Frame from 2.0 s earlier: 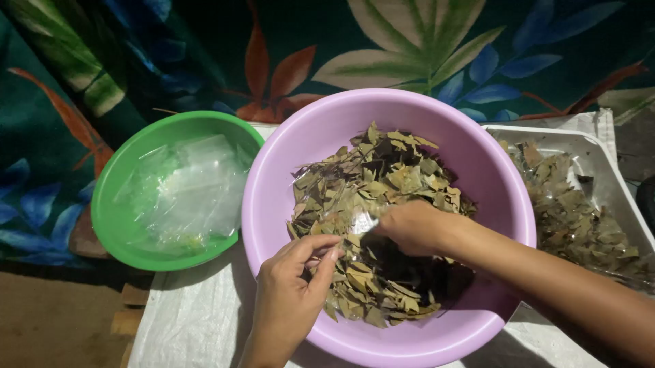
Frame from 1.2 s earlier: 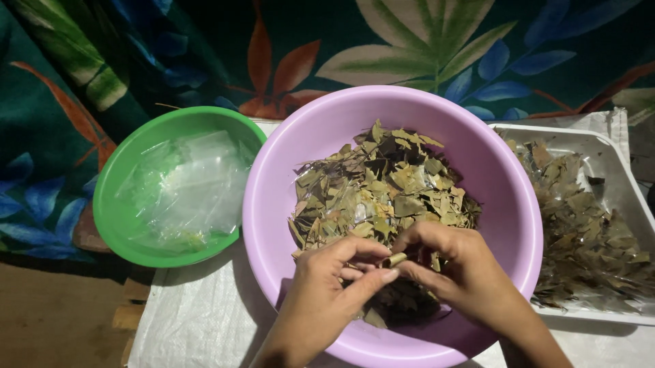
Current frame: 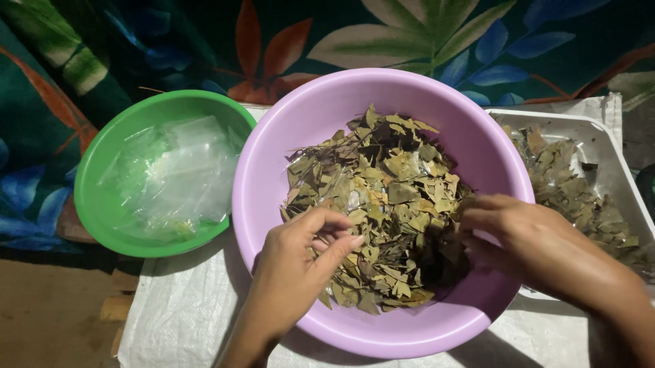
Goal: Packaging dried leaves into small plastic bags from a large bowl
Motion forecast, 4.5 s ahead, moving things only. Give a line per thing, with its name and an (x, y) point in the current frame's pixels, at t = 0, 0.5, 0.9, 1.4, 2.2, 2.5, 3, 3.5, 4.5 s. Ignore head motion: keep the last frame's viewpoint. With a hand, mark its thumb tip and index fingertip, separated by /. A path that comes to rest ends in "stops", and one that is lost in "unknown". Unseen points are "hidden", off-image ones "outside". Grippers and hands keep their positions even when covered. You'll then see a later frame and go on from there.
small stack of dried leaves: hidden hidden hidden (361, 244) (360, 241) (371, 254) (376, 251) (395, 257) (412, 265)
left hand: (358, 241)/(356, 227) (356, 241)/(353, 230) (354, 241)/(351, 230) (351, 238)/(356, 227) (352, 250)/(348, 217) (362, 255)/(370, 236) (367, 249)/(369, 239) (379, 261)/(379, 258) (148, 157)/(156, 162)
right hand: (465, 245)/(467, 242) (416, 201)/(420, 201) (389, 191)/(389, 198) (385, 247)/(377, 257) (427, 224)/(428, 215) (395, 267)/(369, 224) (385, 255)/(388, 201) (408, 261)/(405, 248) (422, 274)/(419, 266)

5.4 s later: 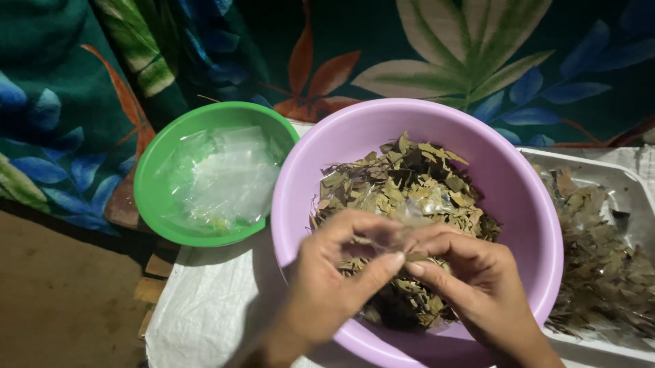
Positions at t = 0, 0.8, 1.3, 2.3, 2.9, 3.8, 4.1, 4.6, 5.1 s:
small clear plastic bag: (401, 230) (393, 254) (396, 260) (390, 265) (398, 267) (395, 266) (387, 261) (391, 255) (364, 231)
small stack of dried leaves: (414, 258) (435, 250) (441, 239) (413, 258) (409, 261) (402, 259) (389, 259) (391, 253) (368, 232)
left hand: (402, 257)/(401, 237) (387, 253)/(381, 249) (386, 255)/(381, 254) (394, 256)/(390, 253) (395, 259)/(397, 249) (408, 267)/(407, 250) (406, 274)/(387, 212) (403, 264)/(405, 243) (363, 238)/(361, 236)
right hand: (410, 270)/(407, 266) (455, 261)/(454, 248) (467, 254)/(461, 239) (434, 267)/(429, 260) (419, 265)/(421, 267) (424, 265)/(420, 255) (414, 270)/(394, 265) (421, 261)/(421, 260) (439, 204)/(433, 197)

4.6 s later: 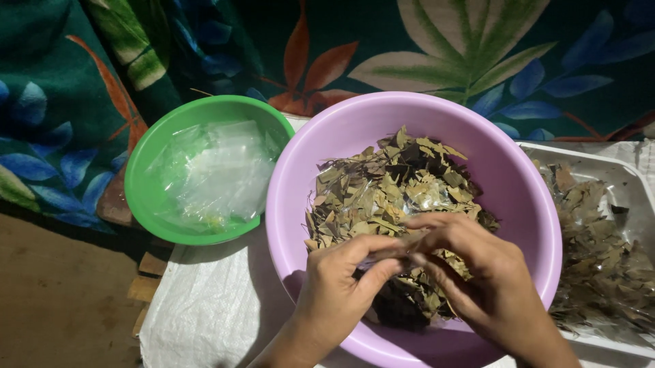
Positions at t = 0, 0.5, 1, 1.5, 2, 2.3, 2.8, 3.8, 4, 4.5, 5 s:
small clear plastic bag: (389, 256) (362, 230) (356, 227) (351, 229) (351, 235) (365, 243) (377, 250) (393, 284) (384, 267) (387, 249) (385, 243)
small stack of dried leaves: (389, 254) (365, 231) (358, 232) (354, 234) (351, 241) (357, 245) hidden hidden hidden hidden hidden
dried olive-green leaf pieces: hidden hidden hidden (474, 246) (436, 227) (406, 212) (411, 211) (411, 272) (405, 257) (410, 243) (410, 218)
left hand: (401, 264)/(403, 242) (360, 237)/(358, 235) (360, 238)/(358, 233) (358, 236)/(358, 235) (361, 239)/(358, 238) (371, 247)/(372, 239) (371, 249)/(376, 240) (397, 288)/(396, 274) (376, 264)/(386, 258) (390, 247)/(387, 240) (382, 232)/(386, 232)
right hand: (419, 262)/(420, 261) (438, 201)/(432, 195) (430, 192)/(401, 182) (455, 213)/(463, 224) (352, 231)/(356, 240) (413, 227)/(391, 206) (419, 226)/(444, 246) (423, 288)/(424, 293) (430, 256)/(414, 270) (406, 253)/(427, 264) (419, 209)/(415, 205)

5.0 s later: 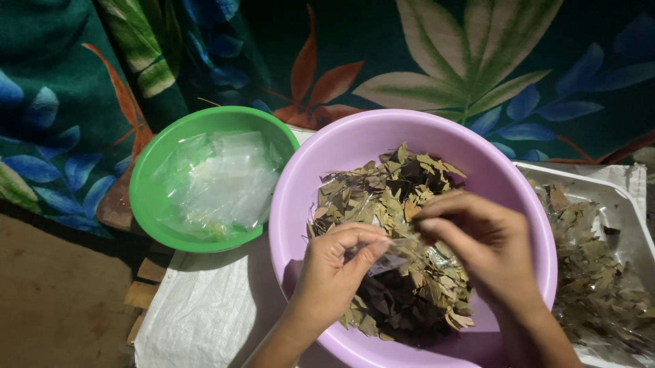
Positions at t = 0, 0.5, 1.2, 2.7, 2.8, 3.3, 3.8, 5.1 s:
small clear plastic bag: (389, 255) (385, 252) (383, 254) (386, 264) (387, 265) (386, 256) (385, 252) (361, 250)
dried olive-green leaf pieces: (413, 231) (424, 233) (401, 247) (395, 248) (392, 255) hidden hidden hidden
left hand: (387, 244)/(390, 244) (390, 253)/(382, 247) (388, 248)/(385, 246) (392, 253)/(396, 245) (391, 253)/(398, 246) (381, 245)/(388, 231) (391, 242)/(395, 235) (355, 251)/(371, 244)
right hand: (423, 223)/(419, 219) (431, 240)/(444, 234) (407, 263)/(416, 263) (400, 259)/(410, 261) (400, 268)/(398, 268) (389, 280)/(378, 253) (399, 254)/(395, 249) (418, 192)/(415, 192)

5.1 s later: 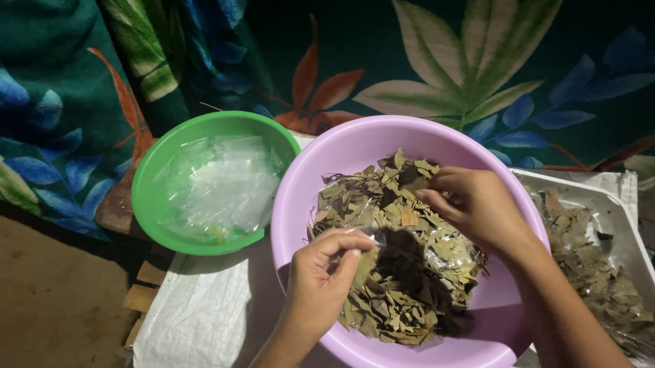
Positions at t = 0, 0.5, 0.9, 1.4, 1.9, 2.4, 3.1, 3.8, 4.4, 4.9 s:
small clear plastic bag: (364, 252) (370, 257) (391, 262) (369, 264) (378, 268) (383, 272) (387, 284) (390, 293) (409, 269) (398, 282)
dried brownish-green leaf: (418, 188) (396, 255) (403, 253) (417, 251) (400, 260) (405, 265) (405, 277) (398, 285) (401, 266) (394, 275)
left hand: (358, 254)/(374, 247) (403, 276)/(393, 254) (385, 256)/(393, 248) (374, 262)/(386, 244) (402, 280)/(373, 208) (390, 268)/(379, 208) (399, 292)/(383, 209) (408, 306)/(371, 194) (404, 296)/(403, 238) (401, 290)/(405, 267)
right hand: (419, 196)/(416, 196) (407, 284)/(408, 278) (388, 267)/(404, 273) (417, 270)/(418, 240) (407, 269)/(398, 255) (418, 266)/(412, 263) (427, 286)/(417, 243) (412, 297)/(399, 267) (423, 272)/(452, 285) (406, 277)/(415, 271)

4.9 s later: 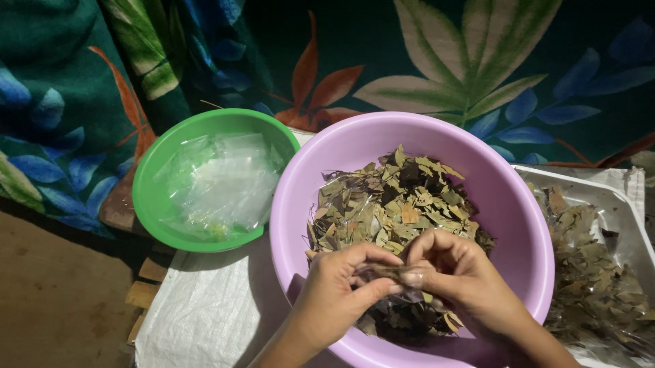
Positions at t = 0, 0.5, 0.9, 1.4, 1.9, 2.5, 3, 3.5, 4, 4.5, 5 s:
small clear plastic bag: (395, 279) (401, 296) (394, 295) (405, 290) (405, 286) (394, 279) (396, 279) outside (579, 337) (568, 316) hidden
dried brownish-green leaf: (391, 272) (391, 290) (390, 288) (401, 284) (405, 282) (400, 275) (396, 274) hidden hidden hidden hidden
left hand: (398, 287)/(402, 265) (404, 307)/(409, 265) (397, 299)/(403, 246) (398, 288)/(400, 276) (400, 281)/(396, 275) (398, 281)/(392, 271) (400, 287)/(404, 271) (385, 284)/(384, 264) (383, 284)/(383, 267) (384, 284)/(383, 265) (379, 280)/(380, 266)
right hand: (403, 274)/(412, 268) (399, 294)/(416, 292) (405, 292)/(398, 292) (410, 289)/(404, 283) (407, 291)/(406, 290) (423, 281)/(412, 261) (428, 280)/(418, 273) outside (607, 347)/(582, 339) (564, 344)/(545, 329) (555, 313)/(522, 290)

